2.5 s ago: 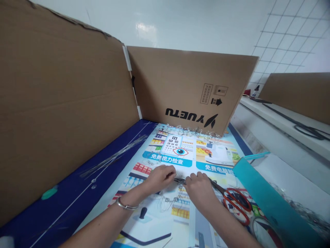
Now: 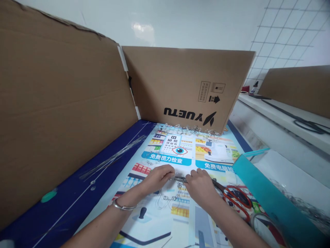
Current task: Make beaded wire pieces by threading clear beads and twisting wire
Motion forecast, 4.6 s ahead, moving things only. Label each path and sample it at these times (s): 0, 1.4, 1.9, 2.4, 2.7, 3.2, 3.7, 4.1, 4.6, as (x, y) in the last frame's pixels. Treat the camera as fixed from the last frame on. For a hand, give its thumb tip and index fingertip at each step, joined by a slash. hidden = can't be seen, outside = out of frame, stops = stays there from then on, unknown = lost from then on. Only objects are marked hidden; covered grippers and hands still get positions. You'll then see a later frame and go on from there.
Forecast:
small metal pliers: (183, 180) (182, 180) (183, 180) (183, 180) (186, 177) (189, 171) (187, 183) stops
wire piece with clear beads: (171, 192) (171, 194) (171, 194) (171, 195) (172, 191) (172, 185) (170, 192) (170, 195) (171, 198)
left hand: (173, 173)/(174, 176) (172, 174)/(173, 177) (172, 174)/(173, 177) (172, 175)/(172, 178) (170, 171)/(171, 174) (167, 169)/(170, 168) (169, 170)/(173, 170) (172, 175)/(175, 176) (172, 176)/(175, 178)
right hand: (186, 182)/(189, 182) (186, 183)/(189, 183) (186, 182)/(189, 183) (186, 184)/(190, 182) (187, 180)/(191, 179) (189, 175)/(189, 170) (191, 185)/(194, 185) (193, 186)/(195, 188) (194, 185)/(194, 188)

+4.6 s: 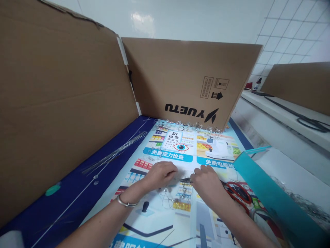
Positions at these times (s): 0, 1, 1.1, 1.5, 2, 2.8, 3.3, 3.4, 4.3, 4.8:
small metal pliers: (188, 180) (187, 179) (188, 176) (190, 171) (190, 174) (189, 175) stops
right hand: (195, 181)/(196, 183) (193, 179)/(195, 181) (193, 178)/(195, 180) (191, 175)/(195, 173) (191, 177)/(195, 177) (191, 178)/(196, 179) stops

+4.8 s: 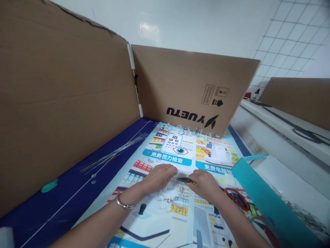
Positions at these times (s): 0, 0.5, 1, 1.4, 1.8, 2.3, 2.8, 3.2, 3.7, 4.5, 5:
small metal pliers: (187, 180) (186, 180) (191, 171) (193, 169) (193, 168) (193, 167) (194, 167) (194, 169) (193, 169) (201, 180) (201, 179)
wire piece with clear beads: (171, 196) (171, 196) (171, 189) stops
left hand: (173, 174)/(175, 176) (173, 175)/(175, 176) (173, 170)/(175, 172) (173, 168)/(176, 168) (171, 164)/(173, 165) (169, 160)/(172, 161) (173, 199)/(177, 191) (192, 238)/(191, 201) outside/(188, 222) (182, 169)/(181, 170) (185, 174)/(184, 174)
right hand: (188, 184)/(192, 184) (188, 184)/(192, 184) (191, 175)/(192, 172) (192, 171)/(193, 171) (193, 171)/(193, 172) (193, 170)/(193, 170) (194, 170)/(193, 170) (193, 170)/(192, 170) (192, 171)/(192, 171) (204, 182)/(208, 185) (203, 182)/(207, 183)

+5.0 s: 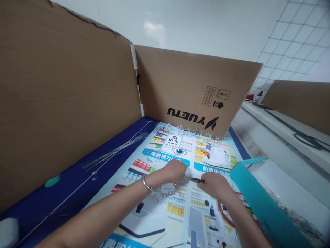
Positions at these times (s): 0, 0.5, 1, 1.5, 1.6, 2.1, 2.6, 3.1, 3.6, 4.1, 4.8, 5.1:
small metal pliers: (198, 180) (197, 168) (195, 164) (194, 169) (192, 169) (187, 176) (185, 179) (184, 180) stops
wire piece with clear beads: (168, 189) (168, 189) (168, 189) (168, 189) (168, 189) (167, 195) (169, 195) (168, 197) stops
left hand: (183, 175)/(182, 175) (182, 158)/(183, 160) (178, 163)/(181, 165) (171, 165)/(173, 161) (168, 171)/(171, 164) (170, 176)/(171, 178) (173, 177)/(173, 178) (174, 176)/(174, 179) (173, 176)/(175, 178) (172, 178)/(172, 180) (174, 175)/(175, 176) (174, 177)/(175, 178)
right hand: (200, 183)/(204, 185) (198, 171)/(202, 178) (193, 167)/(192, 171) (192, 170)/(192, 175) (191, 172)/(191, 175) (187, 177)/(184, 176) (186, 181)/(182, 179) stops

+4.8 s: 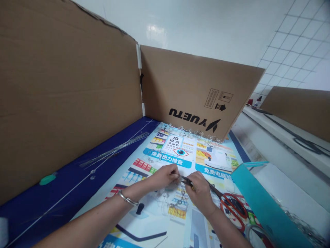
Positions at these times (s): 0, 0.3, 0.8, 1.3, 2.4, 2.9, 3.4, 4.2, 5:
small metal pliers: (188, 182) (187, 182) (184, 185) (185, 181) (187, 185) (185, 186) stops
wire piece with clear beads: (175, 198) (174, 199) (173, 200) (174, 199) (172, 199) (175, 198) (177, 197) (180, 201) (182, 203)
right hand: (189, 184)/(186, 182) (189, 184)/(185, 183) (188, 187)/(183, 186) (188, 184)/(183, 182) (193, 185)/(193, 188) (195, 187)/(193, 189) (194, 187)/(193, 188) (194, 189)/(192, 189) (192, 187)/(189, 188)

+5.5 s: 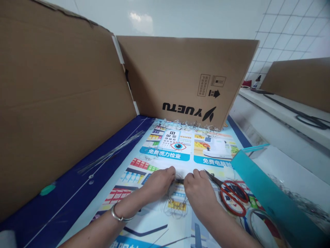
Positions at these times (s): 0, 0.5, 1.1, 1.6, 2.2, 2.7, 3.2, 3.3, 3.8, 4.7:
left hand: (173, 175)/(173, 177) (172, 174)/(172, 176) (173, 173)/(173, 177) (173, 175)/(174, 178) (173, 175)/(174, 178) (173, 176)/(174, 178) (174, 177)/(175, 181) (174, 178)/(175, 182) (174, 182)/(176, 185) (173, 177)/(176, 180)

